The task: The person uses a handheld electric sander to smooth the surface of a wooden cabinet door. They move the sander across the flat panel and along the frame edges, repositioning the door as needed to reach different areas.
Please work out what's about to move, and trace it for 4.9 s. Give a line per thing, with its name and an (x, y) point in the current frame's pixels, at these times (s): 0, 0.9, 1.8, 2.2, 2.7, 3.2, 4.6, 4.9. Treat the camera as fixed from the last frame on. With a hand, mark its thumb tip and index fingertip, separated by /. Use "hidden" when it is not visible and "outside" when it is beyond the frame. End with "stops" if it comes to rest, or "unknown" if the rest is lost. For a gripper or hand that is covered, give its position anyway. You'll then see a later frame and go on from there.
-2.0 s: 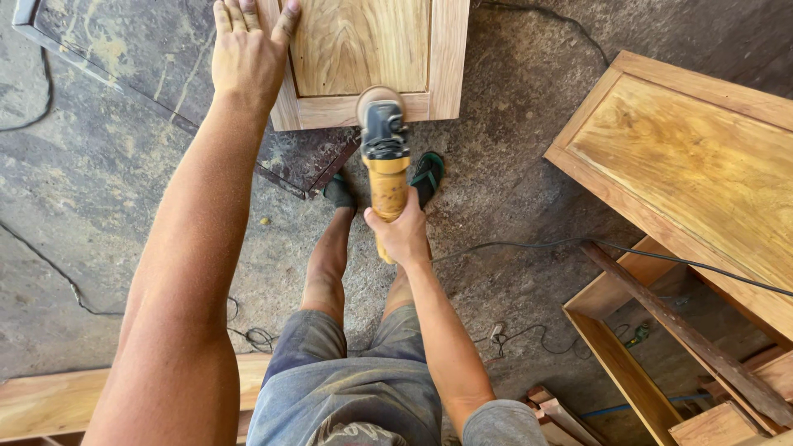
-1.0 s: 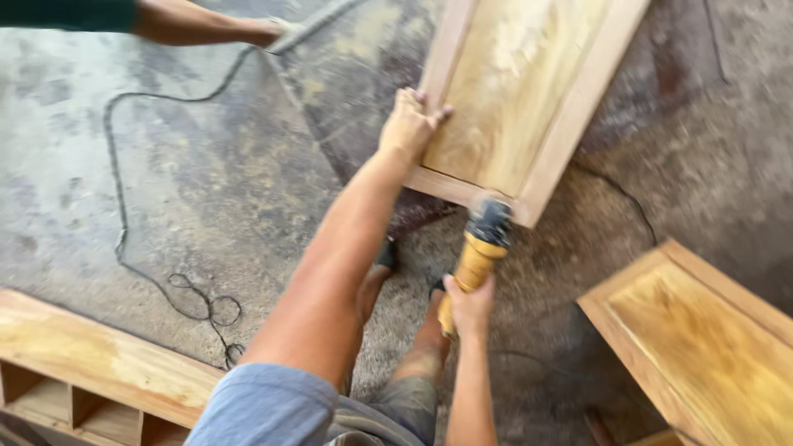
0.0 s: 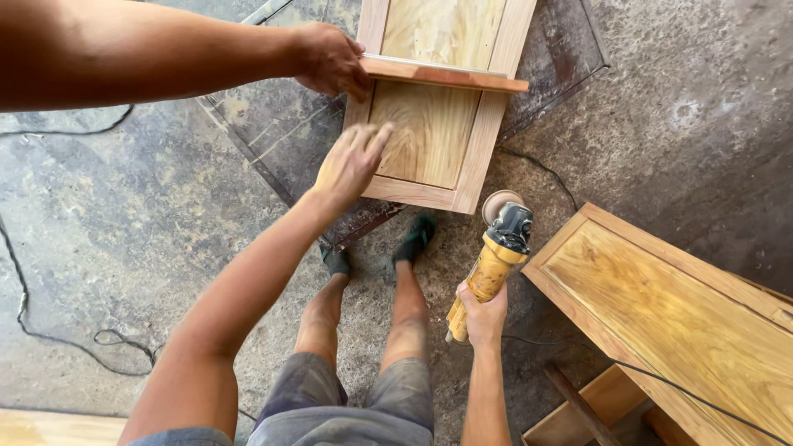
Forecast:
yellow and black electric sander: (498, 258) (461, 173) (453, 133) (444, 144) (445, 132) (462, 133) (362, 125) (402, 122)
wooden board with metal drawer slide: (434, 74) (422, 82) (418, 77) (420, 75) (417, 76) (417, 77) (425, 59) (426, 62)
left hand: (375, 151)/(386, 118) (334, 84)/(336, 71) (331, 79)/(332, 70) (325, 78)/(330, 67) (321, 80)/(328, 68) (320, 79)/(326, 67) (327, 68)/(326, 47) (327, 74)/(327, 51)
right hand: (461, 283)/(479, 270) (426, 213)/(453, 193) (417, 169)/(447, 154) (416, 180)/(446, 166) (422, 170)/(451, 153) (440, 170)/(470, 152) (340, 167)/(372, 145) (366, 163)/(398, 146)

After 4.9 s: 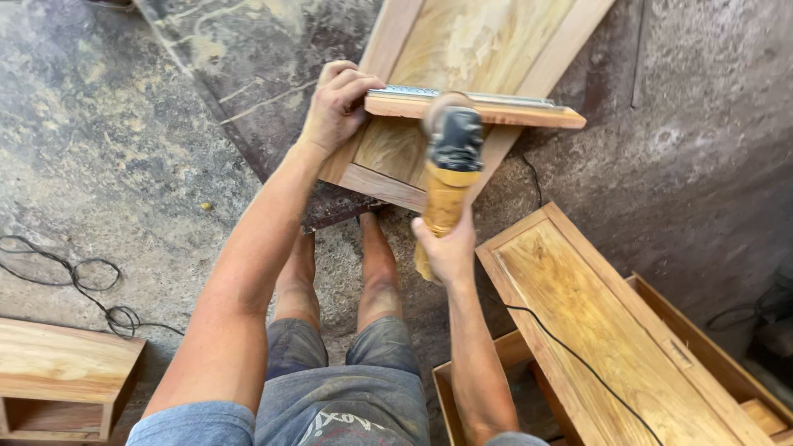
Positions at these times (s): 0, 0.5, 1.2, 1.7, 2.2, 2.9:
yellow and black electric sander: (451, 181) (495, 191) (459, 184) (602, 231) (542, 234) (444, 213)
wooden board with metal drawer slide: (473, 108) (462, 110) (443, 107) (429, 100) outside hidden
left hand: (368, 103)/(377, 85) (358, 107)/(373, 87) (348, 111)/(361, 96) (346, 128)/(371, 106) (171, 13)/(161, 22) (450, 244)/(426, 199)
right hand: (414, 220)/(441, 200) (456, 222)/(479, 203) (443, 226)/(467, 198) (560, 251)/(575, 240) (509, 264)/(521, 248) (418, 244)/(436, 228)

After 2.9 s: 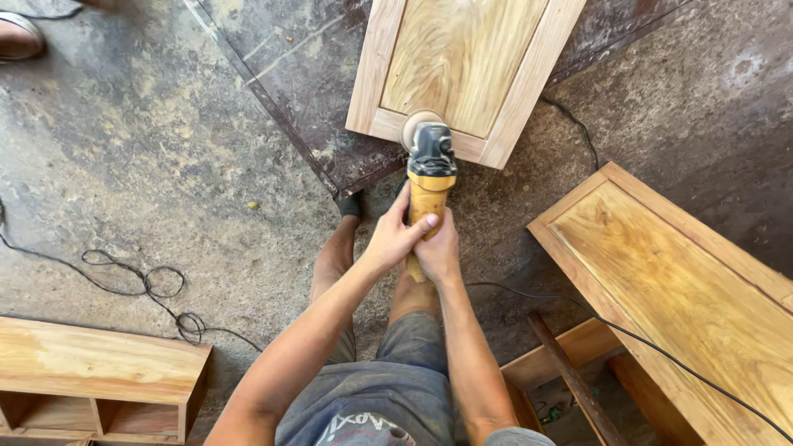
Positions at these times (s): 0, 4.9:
left hand: (436, 218)/(410, 175) (325, 59)/(325, 42)

